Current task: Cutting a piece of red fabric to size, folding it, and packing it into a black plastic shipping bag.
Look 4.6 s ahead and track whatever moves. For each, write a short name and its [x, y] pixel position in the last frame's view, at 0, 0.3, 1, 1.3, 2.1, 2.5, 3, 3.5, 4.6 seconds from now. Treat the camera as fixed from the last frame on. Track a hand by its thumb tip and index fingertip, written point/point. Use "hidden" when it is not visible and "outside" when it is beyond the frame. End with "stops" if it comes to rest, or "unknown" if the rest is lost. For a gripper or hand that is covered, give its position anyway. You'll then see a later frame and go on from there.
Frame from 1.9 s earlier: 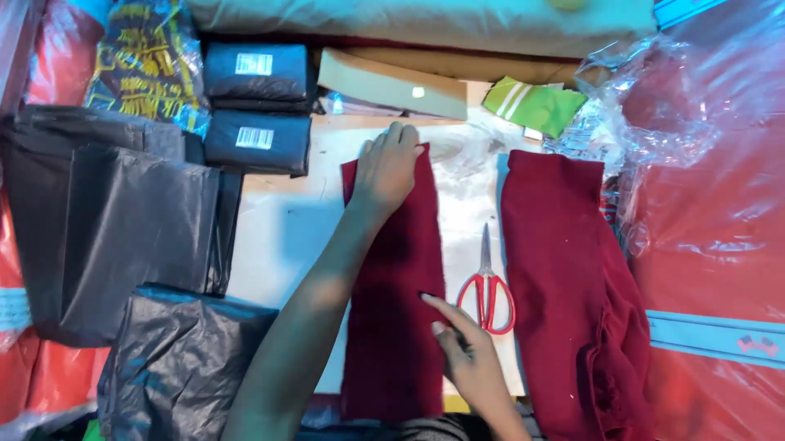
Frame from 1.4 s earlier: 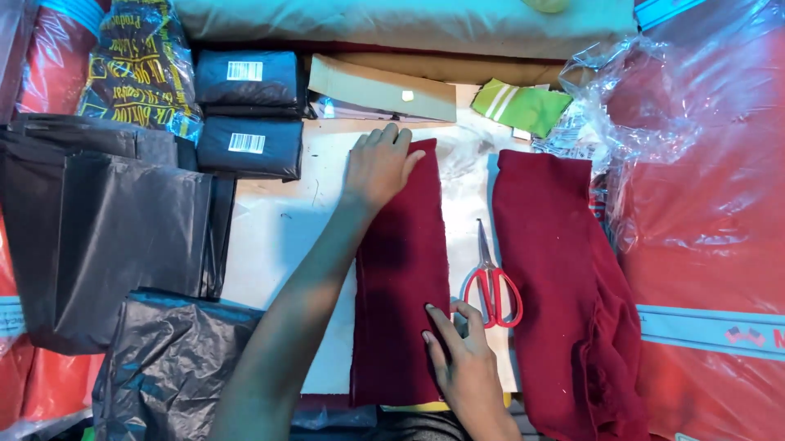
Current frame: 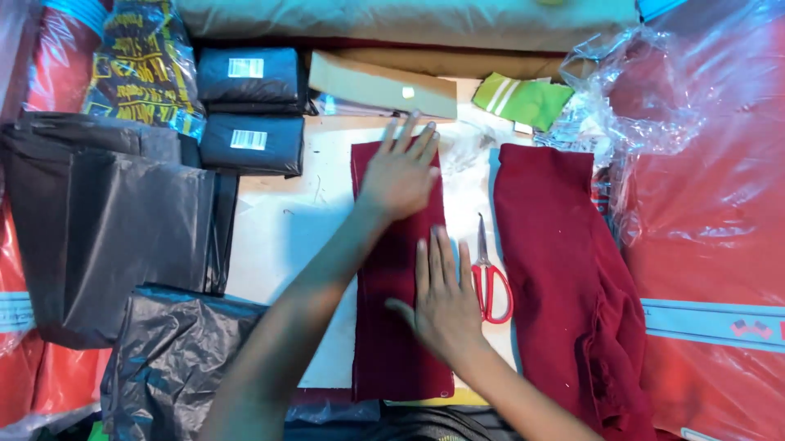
red-handled scissors: [486, 273] [486, 273] [486, 273] [486, 273] [550, 252] [552, 249] [550, 256] stops
left hand: [440, 169]/[438, 138] [450, 173]/[439, 129] [448, 174]/[442, 133] [442, 170]/[442, 133] [475, 275]/[470, 231] [443, 304]/[435, 258] [432, 341]/[431, 311] [419, 320]/[384, 267] [419, 241]/[391, 204]
right hand: [387, 307]/[421, 246] [395, 350]/[427, 281] [388, 344]/[410, 289] [407, 382]/[412, 337] [512, 278]/[545, 244] [506, 283]/[542, 239] [394, 223]/[408, 179] [379, 207]/[384, 159] [391, 203]/[390, 161]

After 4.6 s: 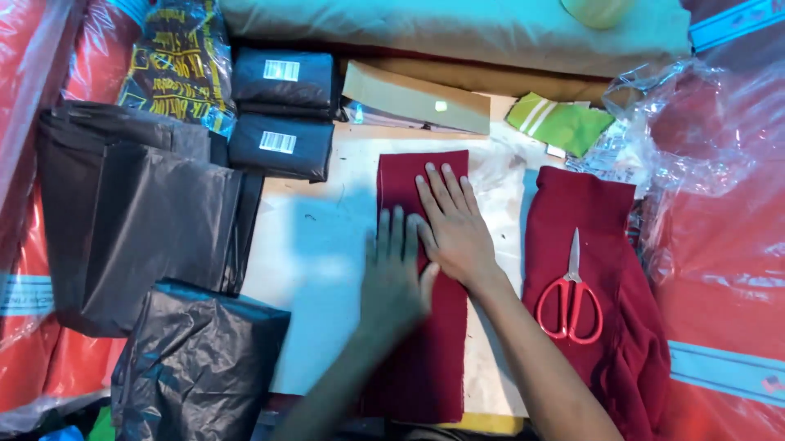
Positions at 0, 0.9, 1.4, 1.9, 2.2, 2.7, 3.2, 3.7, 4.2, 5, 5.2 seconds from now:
dark red fabric strip: [421, 288] [421, 288] [419, 287] [421, 270] [420, 280] [417, 290] [416, 292] [417, 290] [418, 296] [415, 320] [410, 326]
left hand: [439, 263]/[414, 223] [414, 206]/[404, 169] [401, 169]/[401, 143] [414, 162]/[421, 133] [388, 179]/[405, 169] [384, 199]/[394, 201] [418, 198]/[428, 171] [407, 194]/[403, 168] [402, 218]/[402, 188] [363, 248]/[387, 249] [374, 255]/[398, 246]
right hand: [413, 220]/[416, 178] [416, 217]/[430, 171] [452, 175]/[460, 143] [465, 159]/[462, 145] [469, 194]/[455, 175] [462, 212]/[454, 208] [436, 206]/[434, 177] [452, 202]/[455, 173] [464, 213]/[460, 199] [481, 262]/[458, 243] [475, 276]/[455, 240]

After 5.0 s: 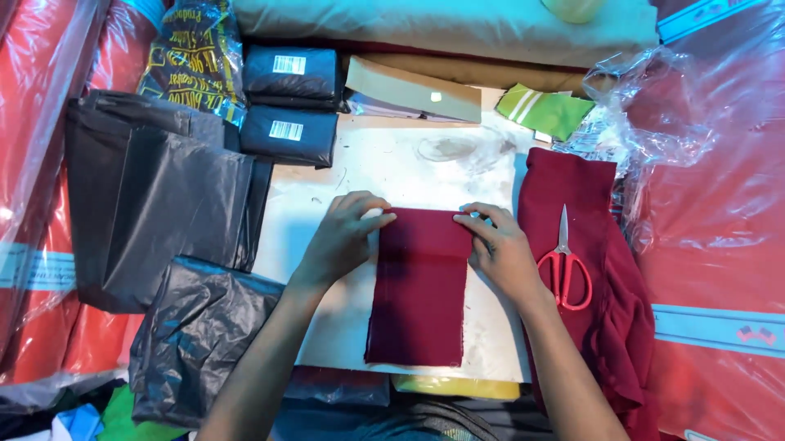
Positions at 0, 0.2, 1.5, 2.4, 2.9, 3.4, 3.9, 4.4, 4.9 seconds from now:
dark red fabric strip: [420, 287] [416, 287] [415, 312] [423, 324] [425, 297] [426, 300] [431, 321] stops
left hand: [370, 223]/[392, 223] [381, 228]/[402, 218] [373, 294]/[397, 279] [415, 300]/[409, 257] [403, 277]/[405, 256] [399, 296]/[400, 242] [387, 320]/[403, 317] [429, 330]/[427, 286] [398, 315]/[400, 283]
right hand: [478, 236]/[457, 218] [474, 244]/[454, 211] [454, 309]/[453, 295] [440, 304]/[439, 268] [459, 277]/[458, 253] [459, 299]/[466, 266] [487, 318]/[455, 306] [432, 342]/[438, 293] [449, 344]/[459, 295]

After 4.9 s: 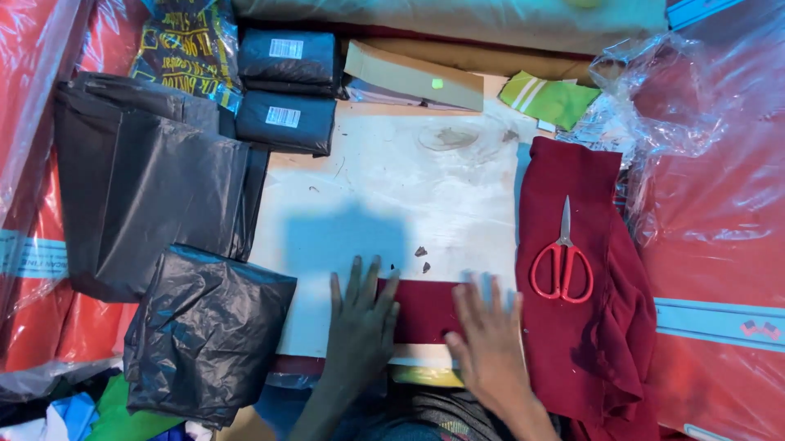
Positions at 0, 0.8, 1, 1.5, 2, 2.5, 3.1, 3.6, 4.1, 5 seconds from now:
dark red fabric strip: [424, 311] [428, 315] [431, 328] [369, 246] [368, 238] [371, 224] [384, 224] [392, 224] [413, 257] [427, 259]
left hand: [396, 305]/[399, 272] [414, 317]/[402, 284] [402, 323]/[405, 309] [340, 250]/[341, 237] [344, 240]/[339, 231] [346, 236]/[340, 225] [359, 231]/[354, 220] [367, 228]/[362, 217] [398, 254]/[392, 240] [412, 253]/[401, 252]
right hand: [448, 334]/[459, 285] [454, 322]/[457, 282] [452, 328]/[459, 309] [426, 266]/[439, 230] [456, 258]/[480, 224] [439, 268]/[460, 228] [401, 321]/[422, 257] [377, 405]/[364, 337] [470, 272]/[476, 237] [466, 256]/[479, 233]

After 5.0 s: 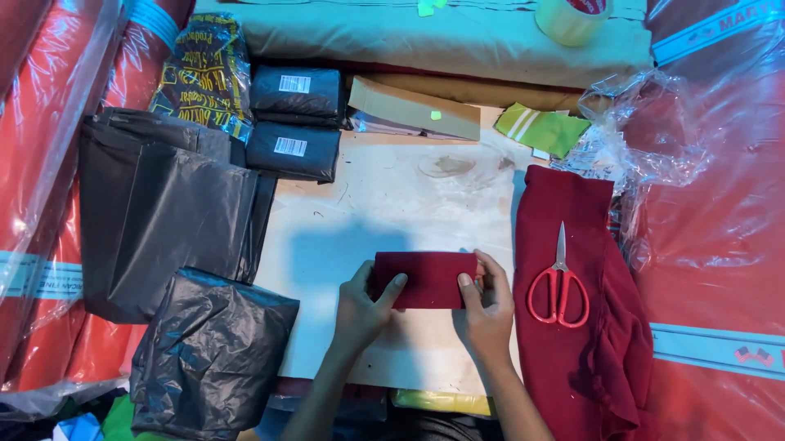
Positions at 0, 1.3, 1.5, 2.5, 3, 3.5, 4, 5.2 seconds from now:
dark red fabric strip: [424, 281] [495, 189] [487, 193] stops
crinkled black plastic bag: [212, 354] [212, 354] [212, 354] [203, 360] [230, 348] [262, 235] [404, 235] [310, 246]
left hand: [410, 274]/[400, 273] [390, 273]/[390, 264] [388, 273]/[392, 264] [294, 327]/[299, 312] [186, 354]/[157, 345] [283, 348]/[292, 306] [427, 362]/[409, 306] [360, 343]/[316, 292]
right hand: [462, 278]/[475, 255] [503, 197]/[527, 176] [495, 196]/[515, 167] [328, 294]/[324, 271] [260, 327]/[257, 306] [392, 268]/[366, 252] [452, 266]/[440, 246] [382, 318]/[390, 292]

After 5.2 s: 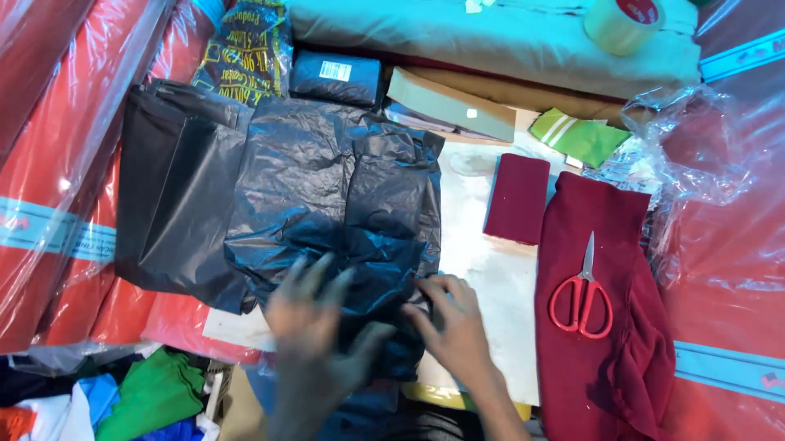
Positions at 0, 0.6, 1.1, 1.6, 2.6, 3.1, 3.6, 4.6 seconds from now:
crinkled black plastic bag: [341, 230] [348, 237] [383, 238] [416, 243] [432, 250] [414, 246] [409, 241] [446, 179]
left hand: [388, 329]/[350, 274] [279, 287]/[285, 290] [255, 280]/[239, 271] [296, 274]/[285, 269] [289, 280]/[283, 280] [358, 283]/[339, 242] [397, 295]/[384, 261] [496, 393]/[502, 363]
right hand: [406, 308]/[415, 283] [432, 294]/[431, 290] [545, 285]/[546, 279] [609, 298]/[616, 291] [598, 291]/[621, 291] [505, 375]/[504, 379] [454, 375]/[434, 346] [611, 128]/[637, 84]

